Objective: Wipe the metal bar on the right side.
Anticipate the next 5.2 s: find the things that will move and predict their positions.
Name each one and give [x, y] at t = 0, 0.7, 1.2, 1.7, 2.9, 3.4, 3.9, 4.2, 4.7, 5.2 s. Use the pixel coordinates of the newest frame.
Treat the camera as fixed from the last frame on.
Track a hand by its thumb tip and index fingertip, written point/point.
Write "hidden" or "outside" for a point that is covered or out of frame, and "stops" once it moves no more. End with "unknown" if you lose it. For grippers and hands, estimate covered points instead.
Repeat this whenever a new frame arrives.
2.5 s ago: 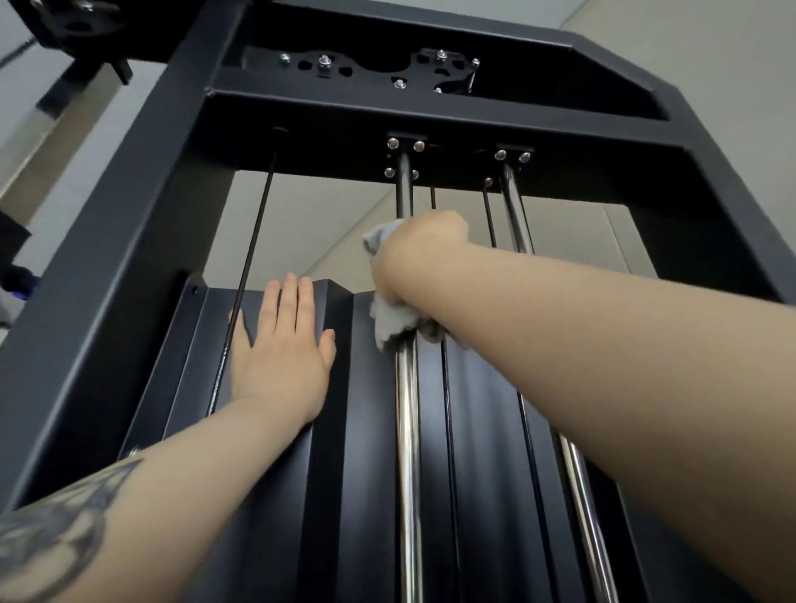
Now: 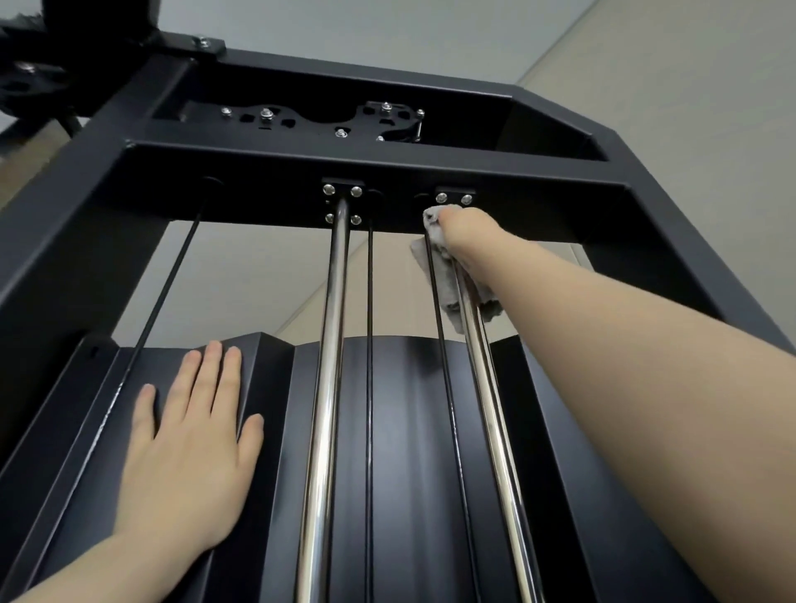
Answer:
gray towel: [448, 274] [455, 273] [442, 265] [433, 242] [410, 214] [380, 194] [360, 274] [381, 321] [384, 404] [369, 519]
left hand: [248, 415]/[220, 359] [247, 415]/[222, 356] [248, 416]/[223, 357] [247, 415]/[219, 359] [240, 446]/[220, 390] [239, 447]/[219, 388] [236, 448]/[217, 388] [237, 445]/[214, 388] [236, 444]/[216, 384] [216, 563]/[195, 481]
right hand: [441, 228]/[441, 234] [441, 275]/[460, 242] [443, 274]/[460, 218] [455, 242]/[446, 214] [416, 193]/[443, 172] [411, 219]/[407, 152] [368, 221]/[348, 241] [355, 268]/[361, 272] [346, 342]/[374, 331] [360, 432]/[359, 425]

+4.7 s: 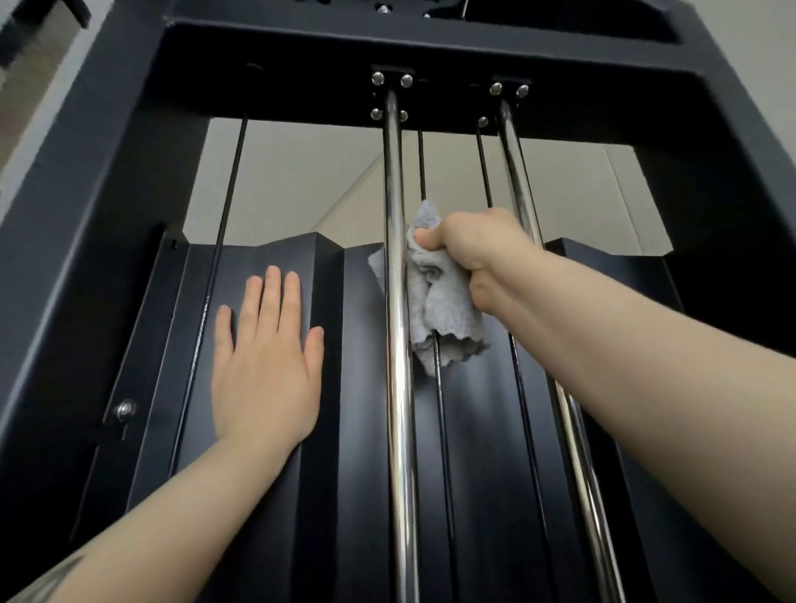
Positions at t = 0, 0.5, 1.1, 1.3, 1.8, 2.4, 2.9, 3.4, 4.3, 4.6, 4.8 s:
gray towel: [439, 296] [438, 380] [448, 562] [446, 571] [464, 591] outside outside outside outside outside outside
left hand: [309, 328]/[283, 278] [307, 416]/[278, 356] [304, 411]/[278, 354] [305, 412]/[278, 353] [305, 413]/[280, 353] [304, 421]/[281, 362] [300, 480]/[275, 413] outside/[256, 575] outside/[252, 597] outside/[250, 602] outside/[250, 602]
right hand: [406, 237]/[428, 229] [429, 312]/[428, 306] [454, 473]/[438, 455] [441, 467]/[428, 471] [458, 497]/[445, 495] [446, 560]/[430, 538] outside outside outside outside outside

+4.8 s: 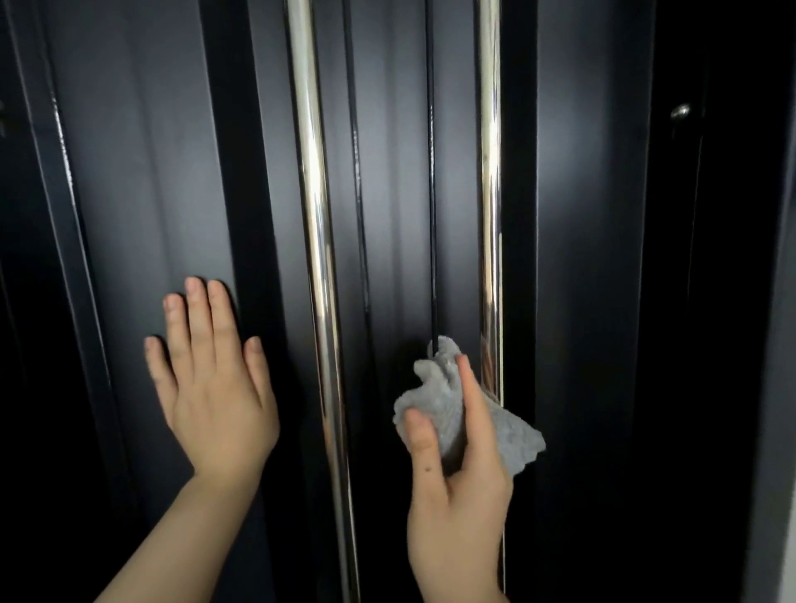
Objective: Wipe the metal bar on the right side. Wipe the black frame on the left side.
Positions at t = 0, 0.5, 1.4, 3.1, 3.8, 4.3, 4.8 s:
gray towel: [450, 408] [428, 337] [430, 193] outside [482, 37] hidden hidden
left hand: [241, 340]/[199, 286] [242, 341]/[198, 288] [231, 218]/[179, 136] [227, 136]/[194, 58] [220, 132]/[181, 44] unknown
right hand: [407, 403]/[453, 346] [447, 287]/[421, 300] [441, 97]/[425, 138] outside outside unknown

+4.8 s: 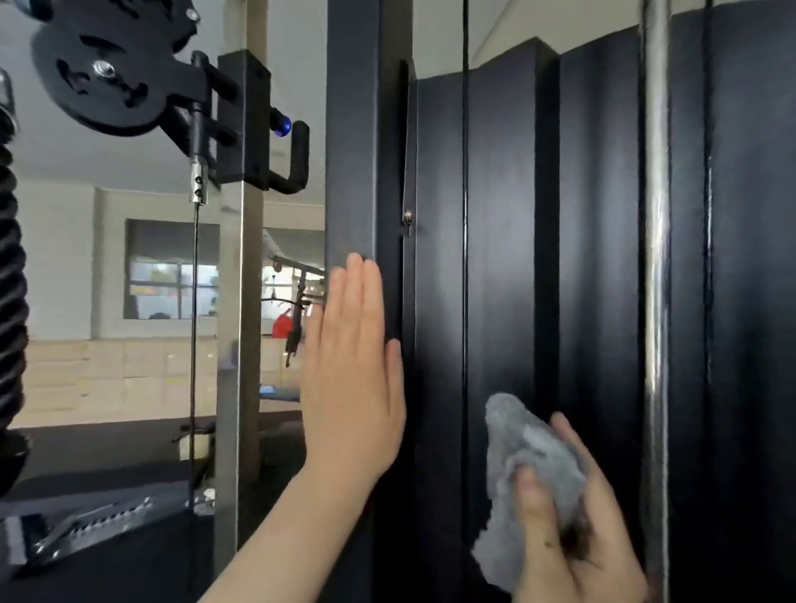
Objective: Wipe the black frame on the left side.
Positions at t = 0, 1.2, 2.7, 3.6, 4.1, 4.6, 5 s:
gray towel: hidden [430, 369] [453, 51] [425, 564] outside outside outside

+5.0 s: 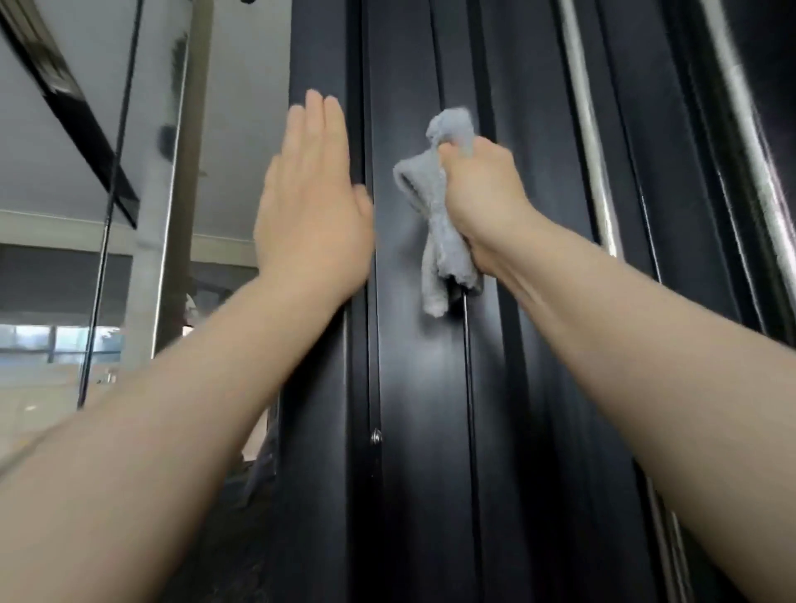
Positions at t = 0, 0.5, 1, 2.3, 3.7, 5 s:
gray towel: [438, 211] [440, 368] [427, 436] outside [722, 523] [448, 17]
left hand: [349, 185]/[322, 96] [355, 339]/[321, 264] [352, 349]/[314, 269] outside/[318, 583] outside/[328, 582] [364, 11]/outside
right hand: [446, 146]/[429, 165] [453, 291]/[452, 320] [442, 359]/[432, 372] outside [636, 537]/[647, 451] [448, 40]/outside

